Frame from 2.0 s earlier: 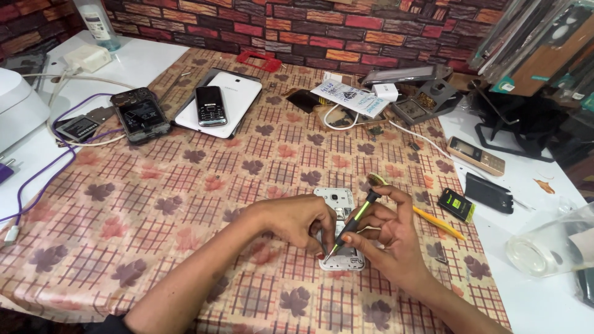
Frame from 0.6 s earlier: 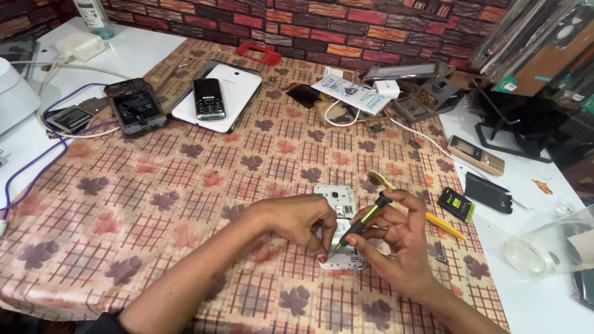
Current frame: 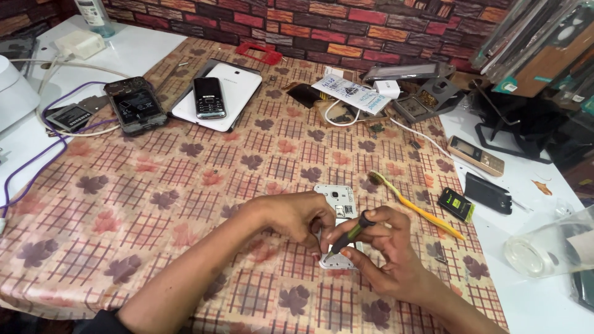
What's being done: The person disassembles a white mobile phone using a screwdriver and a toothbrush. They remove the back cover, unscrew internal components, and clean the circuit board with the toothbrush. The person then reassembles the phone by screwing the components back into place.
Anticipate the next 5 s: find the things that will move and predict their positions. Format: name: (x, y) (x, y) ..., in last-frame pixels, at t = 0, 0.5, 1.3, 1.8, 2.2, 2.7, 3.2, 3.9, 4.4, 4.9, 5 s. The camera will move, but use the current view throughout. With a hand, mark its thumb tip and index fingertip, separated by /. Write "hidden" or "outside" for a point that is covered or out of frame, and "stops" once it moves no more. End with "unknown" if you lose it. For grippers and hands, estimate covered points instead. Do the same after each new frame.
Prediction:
black and green screwdriver: (351, 234) (358, 229) (356, 232) (364, 240) (351, 262) (361, 253) (357, 258) (410, 182) (394, 186) stops
white phone without back cover: (340, 224) (340, 226) (340, 226) (340, 227) (344, 237) (347, 243) (344, 242) (348, 253) (350, 259) stops
left hand: (312, 255)/(320, 246) (313, 259)/(322, 250) (310, 257)/(321, 252) (312, 257)/(319, 250) (313, 261)/(321, 252) (316, 268)/(324, 263) (341, 204)/(341, 183) (346, 218)/(346, 207) (347, 226)/(348, 213) stops
right hand: (350, 253)/(366, 215) (354, 245)/(383, 202) (351, 251)/(373, 213) (355, 246)/(392, 222) (364, 273)/(374, 254) (360, 268)/(372, 242) (362, 271)/(374, 248) (401, 184)/(439, 156) (386, 192)/(418, 164) (379, 192)/(412, 162) (381, 191)/(413, 161)

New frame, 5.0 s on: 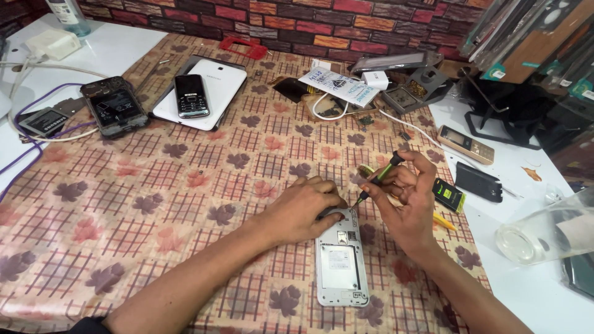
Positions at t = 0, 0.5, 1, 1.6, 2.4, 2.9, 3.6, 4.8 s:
black and green screwdriver: (379, 179) (376, 182) (380, 180) (378, 178) (381, 182) (379, 181) (385, 179) (387, 188)
left hand: (338, 221)/(338, 209) (339, 221)/(342, 209) (339, 220)/(342, 210) (338, 220)/(341, 211) (338, 220)/(344, 203) (332, 215)/(341, 202) (333, 210)/(342, 204) (319, 194)/(316, 193)
right hand: (370, 186)/(401, 154) (366, 191)/(396, 159) (383, 187)/(398, 159) (365, 195)/(394, 155) (377, 187)/(407, 157) (374, 194)/(398, 159) (384, 190)/(409, 160) (384, 196)/(416, 164)

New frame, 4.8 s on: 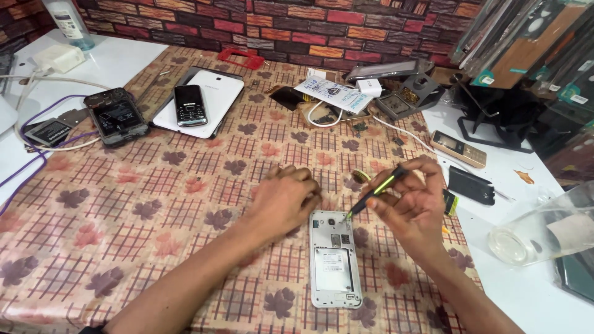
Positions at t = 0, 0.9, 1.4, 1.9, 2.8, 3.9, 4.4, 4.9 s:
black and green screwdriver: (377, 191) (332, 263) (334, 263) (336, 273) (332, 265) (338, 267) (335, 270) (339, 274)
left hand: (313, 198)/(311, 198) (299, 198)/(294, 201) (295, 215)/(289, 212) (332, 211)/(336, 208) (285, 224)/(293, 211) (306, 295)/(316, 291) (306, 297)/(301, 280) (305, 299)/(314, 292)
right hand: (374, 199)/(404, 168) (332, 279)/(347, 238) (337, 276)/(348, 244) (342, 285)/(351, 257) (335, 280)/(344, 242) (346, 279)/(356, 244) (341, 284)/(349, 251) (348, 284)/(362, 258)

